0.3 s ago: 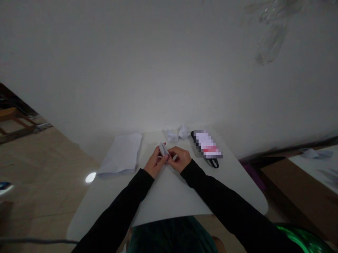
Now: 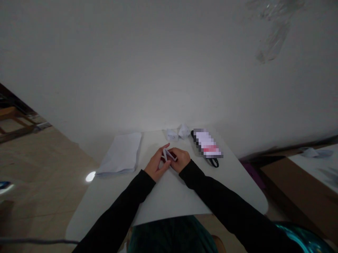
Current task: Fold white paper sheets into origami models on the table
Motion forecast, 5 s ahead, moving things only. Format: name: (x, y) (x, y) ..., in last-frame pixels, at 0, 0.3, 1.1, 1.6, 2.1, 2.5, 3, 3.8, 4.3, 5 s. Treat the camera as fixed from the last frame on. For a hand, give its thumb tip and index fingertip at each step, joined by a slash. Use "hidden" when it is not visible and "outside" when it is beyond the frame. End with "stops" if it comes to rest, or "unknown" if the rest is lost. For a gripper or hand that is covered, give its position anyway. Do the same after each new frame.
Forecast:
folded white origami paper: (166, 155) (170, 160) (165, 147) (168, 152) (169, 147) (167, 146) (164, 149) (162, 155) (163, 160) (166, 160)
left hand: (170, 162)/(169, 145) (166, 159)/(170, 145) (156, 147)/(159, 150) (165, 154)/(162, 149) (164, 152)/(158, 147) (161, 150)/(154, 146) (163, 149)/(164, 147) (155, 148)/(157, 148) (161, 151)/(163, 153) (161, 150)/(160, 154)
right hand: (168, 157)/(166, 155) (173, 152)/(170, 149) (170, 156)/(164, 142) (172, 146)/(171, 142) (172, 146)/(173, 142) (170, 149)/(172, 147) (167, 150)/(170, 156) (164, 155)/(167, 161) (163, 157)/(167, 163) (168, 151)/(169, 153)

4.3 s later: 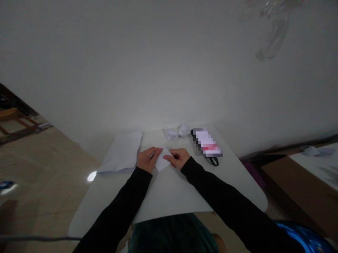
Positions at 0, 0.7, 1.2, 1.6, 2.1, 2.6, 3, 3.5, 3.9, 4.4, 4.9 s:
folded white origami paper: (163, 159) (166, 159) (170, 157) (170, 158) (175, 155) (166, 143) (165, 154) (159, 180) (157, 183) stops
left hand: (161, 150)/(163, 152) (161, 149)/(160, 153) (170, 155)/(169, 153) (172, 158)/(169, 156) (171, 156)/(170, 153) (167, 151)/(161, 146) (166, 168)/(152, 146) (158, 192)/(163, 183) (156, 199)/(159, 186) (149, 192)/(156, 187) (152, 182)/(151, 184)
right hand: (163, 156)/(167, 161) (168, 149)/(169, 152) (169, 149)/(168, 148) (168, 150)/(168, 150) (175, 144)/(175, 144) (173, 145)/(174, 153) (172, 151)/(174, 159) (164, 177)/(161, 170) (163, 192)/(162, 182) (163, 183)/(162, 183) (162, 177)/(165, 180)

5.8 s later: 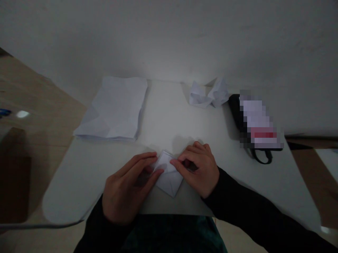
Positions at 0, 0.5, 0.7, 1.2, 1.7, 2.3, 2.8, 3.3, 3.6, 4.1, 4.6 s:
folded white origami paper: (169, 174) (168, 174) (167, 173) (169, 174) (168, 175) (170, 175) (167, 173) (170, 177) (162, 198) (162, 250) (171, 196)
left hand: (160, 172)/(159, 159) (157, 172)/(160, 162) (155, 170)/(161, 161) (154, 178)/(169, 167) (158, 179)/(171, 170) (156, 175)/(167, 171) (194, 223)/(188, 183) (167, 215)/(160, 185) (161, 225)/(162, 207) (156, 244)/(150, 231) (167, 185)/(164, 176)
right hand: (171, 160)/(180, 168) (171, 159)/(181, 167) (171, 159)/(180, 167) (171, 159)/(180, 166) (174, 175)/(174, 171) (190, 175)/(184, 167) (188, 178)/(183, 168) (189, 178)/(184, 168) (165, 215)/(157, 194) outside (184, 196)/(180, 188)

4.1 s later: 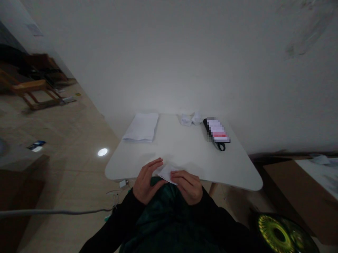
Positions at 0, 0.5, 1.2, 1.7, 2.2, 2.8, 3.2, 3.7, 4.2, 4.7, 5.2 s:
folded white origami paper: (167, 173) (172, 161) (170, 163) (170, 158) stops
left hand: (164, 180)/(163, 164) (170, 156)/(168, 153) (166, 176)/(171, 165) (165, 163)/(167, 161) (166, 159)/(165, 161) (169, 159)/(166, 155) stops
right hand: (176, 181)/(169, 182) (178, 159)/(175, 156) (174, 175)/(174, 162) (177, 159)/(177, 161) (175, 157)/(179, 161) (175, 158)/(179, 161) (175, 158)/(180, 162) (176, 158)/(180, 162) (176, 158)/(180, 162) (177, 158)/(180, 162) (182, 157)/(181, 158)

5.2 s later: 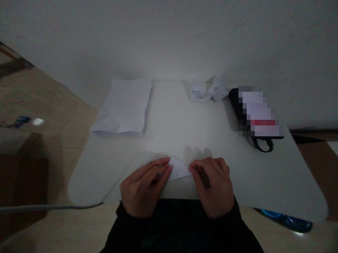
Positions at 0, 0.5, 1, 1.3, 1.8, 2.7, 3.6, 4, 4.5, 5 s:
folded white origami paper: (177, 169) (175, 167) (173, 168) (175, 168) (176, 170) (176, 176) (180, 112) (175, 119) (177, 128) (180, 116)
left hand: (168, 171)/(170, 166) (170, 175)/(172, 166) (169, 180)/(173, 167) (168, 179)/(173, 166) (168, 176)/(171, 164) (145, 174)/(150, 163) (177, 100)/(178, 114) (176, 106)/(177, 105) (178, 114)/(182, 114) (185, 116)/(180, 101)
right hand: (195, 167)/(193, 169) (185, 180)/(176, 172) (185, 185)/(176, 173) (185, 188)/(175, 175) (183, 190)/(175, 175) (182, 202)/(180, 184) (183, 112)/(184, 113) (179, 112)/(182, 110) (185, 113)/(187, 119) (195, 103)/(193, 114)

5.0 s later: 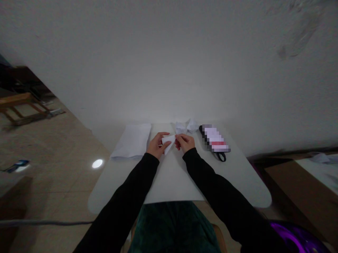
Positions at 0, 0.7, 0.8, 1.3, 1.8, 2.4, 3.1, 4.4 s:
folded white origami paper: (168, 143) (169, 140) (169, 140) (170, 140) (172, 140) (169, 142) (170, 139) (176, 140)
left hand: (171, 143)/(169, 135) (172, 144)/(168, 142) (172, 144)/(167, 142) (172, 142)/(167, 139) (170, 142)/(167, 138) (165, 139)/(168, 136) (172, 144)/(163, 133) (175, 146)/(171, 142)
right hand: (176, 135)/(176, 141) (173, 135)/(172, 142) (173, 136)/(171, 140) (171, 138)/(169, 138) (171, 141)/(172, 138) (171, 142)/(171, 136) (172, 139)/(176, 135) (179, 134)/(179, 133)

